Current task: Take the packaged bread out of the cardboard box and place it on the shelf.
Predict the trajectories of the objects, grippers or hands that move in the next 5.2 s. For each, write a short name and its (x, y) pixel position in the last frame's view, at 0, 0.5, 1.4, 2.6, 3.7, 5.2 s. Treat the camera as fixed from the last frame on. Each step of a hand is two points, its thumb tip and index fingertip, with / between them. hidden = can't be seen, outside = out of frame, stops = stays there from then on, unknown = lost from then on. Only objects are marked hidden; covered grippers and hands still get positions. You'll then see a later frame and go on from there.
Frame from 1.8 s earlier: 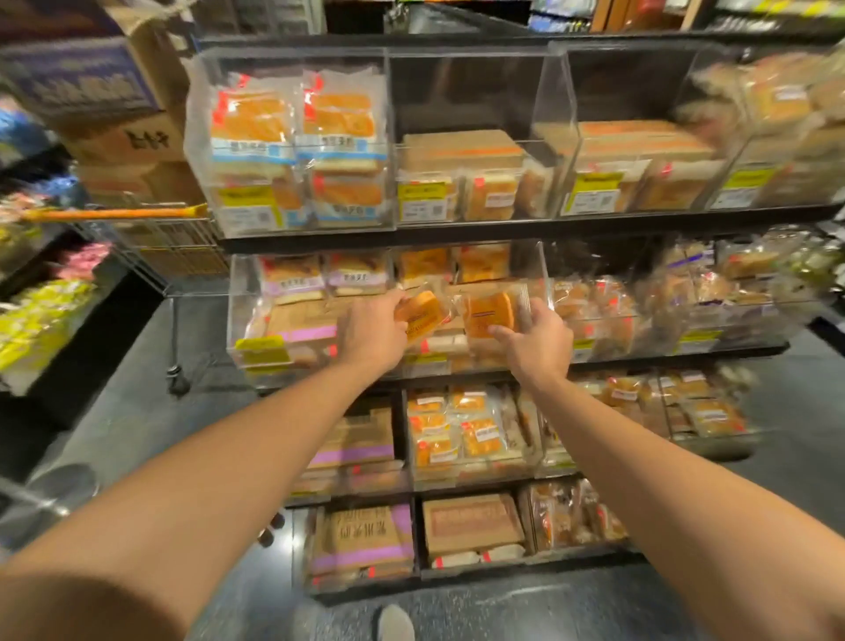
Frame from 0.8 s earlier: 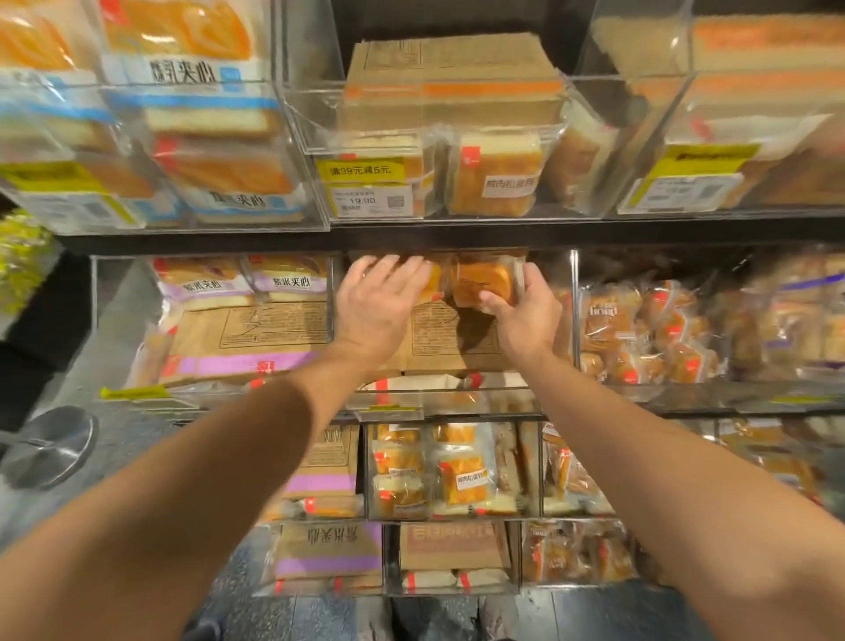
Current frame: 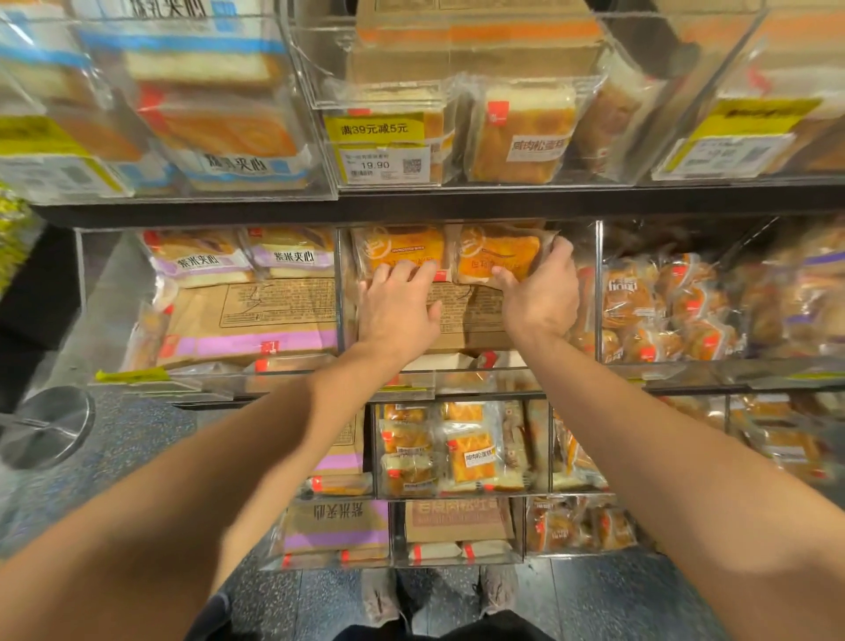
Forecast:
left hand: (439, 300)/(432, 260) (441, 302)/(432, 258) (438, 312)/(430, 266) outside outside outside
right hand: (500, 268)/(546, 247) (509, 276)/(566, 243) (471, 302)/(492, 279) outside outside outside

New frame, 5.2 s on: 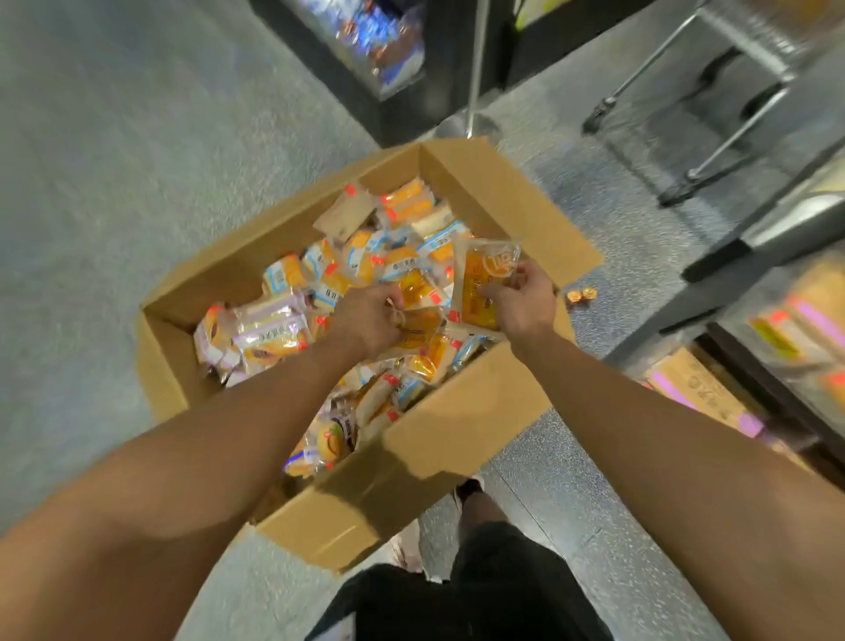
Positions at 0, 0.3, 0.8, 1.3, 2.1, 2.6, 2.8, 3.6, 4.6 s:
orange bread packet: (417, 324) (571, 324) outside outside outside outside outside outside outside
orange bread packet: (483, 282) (744, 304) outside outside outside outside outside outside outside
left hand: (399, 330)/(404, 314) (568, 335)/(574, 291) outside outside outside outside outside outside outside
right hand: (477, 290)/(493, 274) (735, 302)/(777, 293) outside outside outside outside outside outside outside

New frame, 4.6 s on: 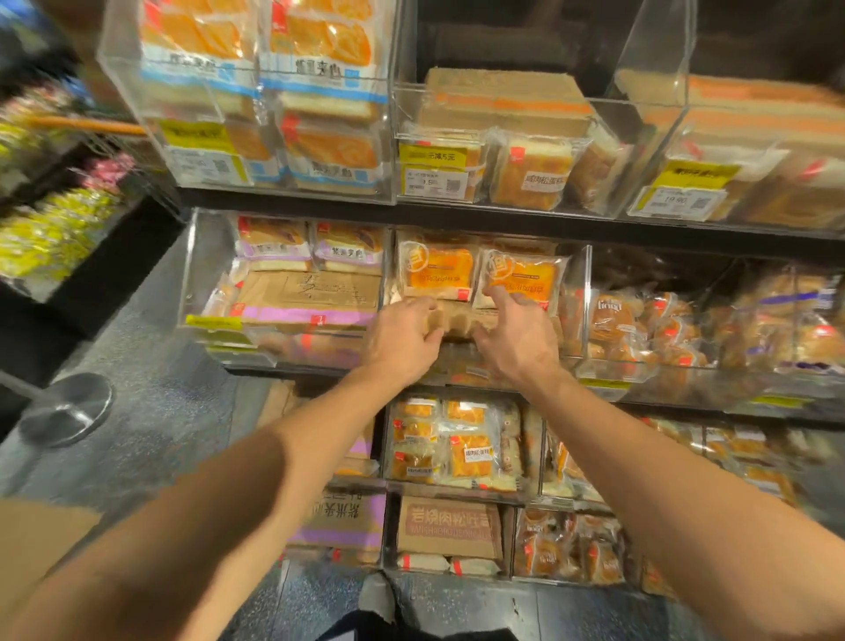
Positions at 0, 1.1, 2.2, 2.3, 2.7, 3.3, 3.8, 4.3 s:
purple-label bread packet: hidden hidden outside outside outside outside outside (193, 293)
purple-label bread packet: hidden hidden outside outside outside outside outside (189, 320)
left hand: (441, 326)/(435, 300) outside outside outside outside outside outside (165, 288)/(162, 269)
right hand: (476, 324)/(487, 287) outside outside outside outside outside (108, 625)/(124, 587) (281, 308)/(281, 285)

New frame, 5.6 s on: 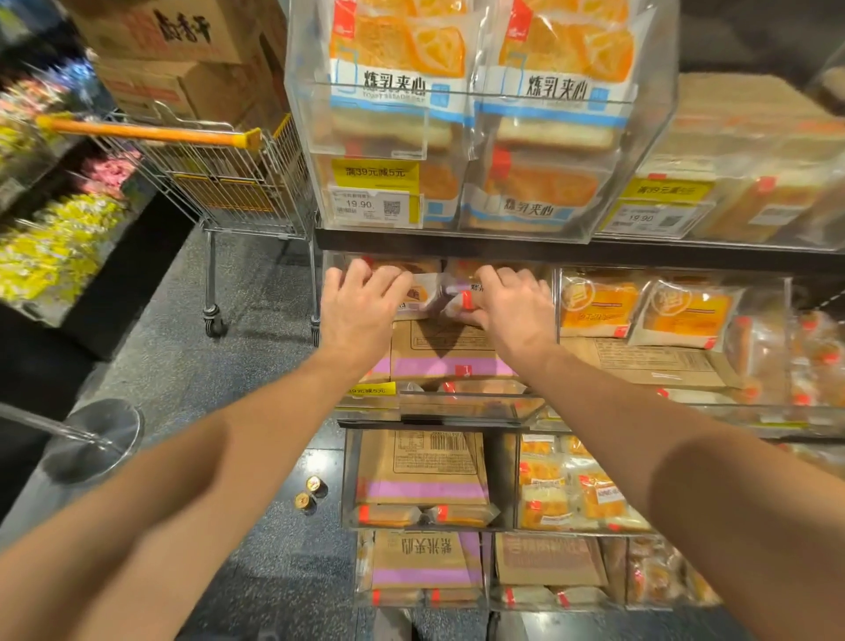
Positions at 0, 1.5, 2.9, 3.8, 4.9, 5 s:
purple-label bread packet: (415, 291) (385, 290) hidden hidden hidden hidden
purple-label bread packet: (465, 295) (484, 288) hidden hidden hidden hidden
left hand: (376, 295)/(400, 277) (418, 367)/(407, 348) unknown
right hand: (463, 312)/(482, 279) (459, 368)/(460, 319) outside outside outside outside

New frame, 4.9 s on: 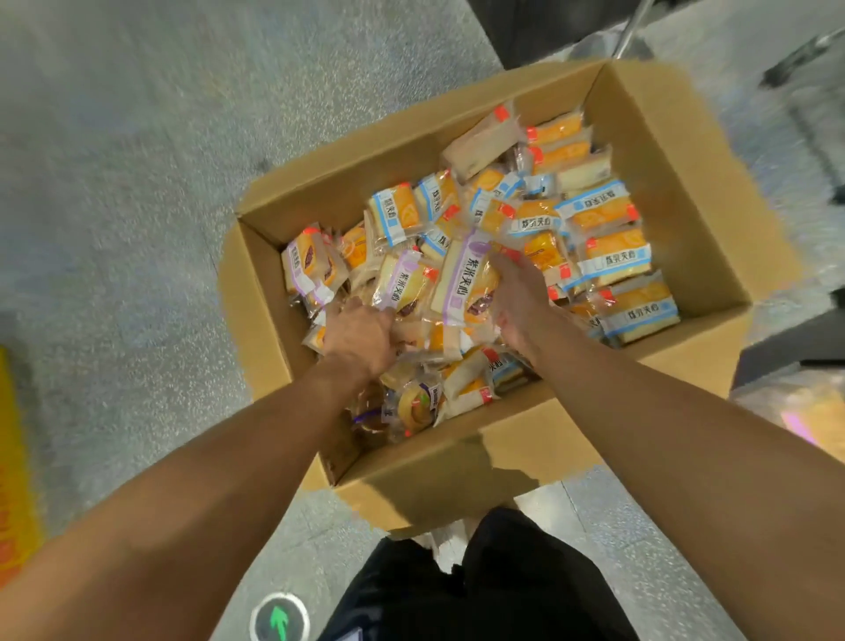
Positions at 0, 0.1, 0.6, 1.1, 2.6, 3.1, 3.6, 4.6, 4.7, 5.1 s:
purple-label bread packet: (408, 333) (421, 351) outside outside outside outside outside hidden hidden hidden
purple-label bread packet: (466, 286) (487, 300) outside hidden outside outside outside hidden hidden hidden
left hand: (391, 340)/(382, 325) (410, 337)/(399, 322) (822, 449)/(805, 417) outside outside outside outside outside outside (691, 556)/(639, 493)
right hand: (482, 251)/(483, 250) (510, 258)/(507, 264) outside unknown

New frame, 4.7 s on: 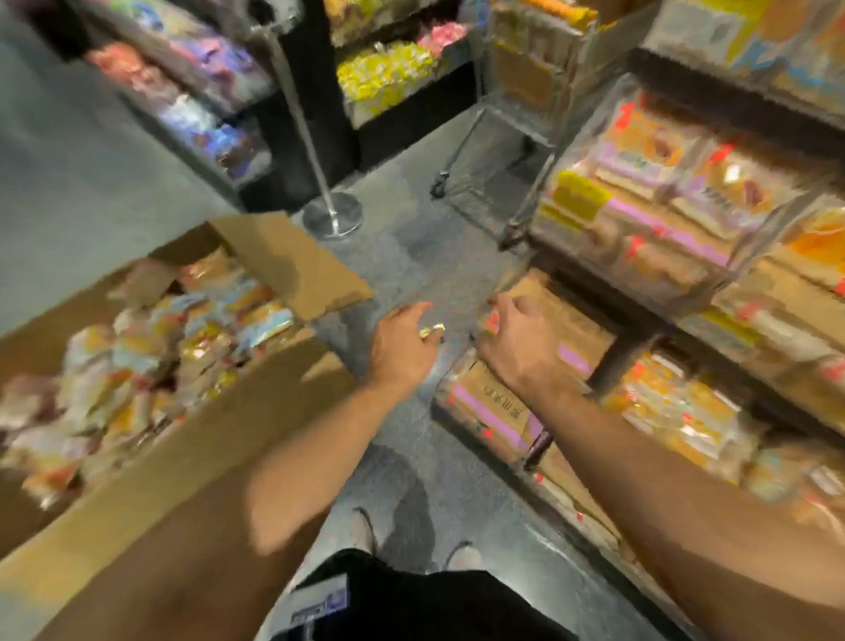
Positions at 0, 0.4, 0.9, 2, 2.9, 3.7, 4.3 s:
purple-label bread packet: hidden (33, 447) (33, 447) (67, 444) (66, 375) (608, 203) (684, 142)
purple-label bread packet: hidden (74, 391) (74, 391) (88, 387) (154, 346) (703, 227) (739, 162)
left hand: (438, 332)/(429, 309) (155, 459)/(140, 437) outside (32, 450)/(48, 420) (89, 358)/(74, 353) (586, 194)/(603, 197) (662, 146)/(696, 128)
right hand: (481, 337)/(492, 310) (198, 448)/(216, 406) outside/(29, 406) (93, 399)/(97, 393) (169, 367)/(182, 349) (725, 262)/(744, 232) (760, 195)/(754, 172)

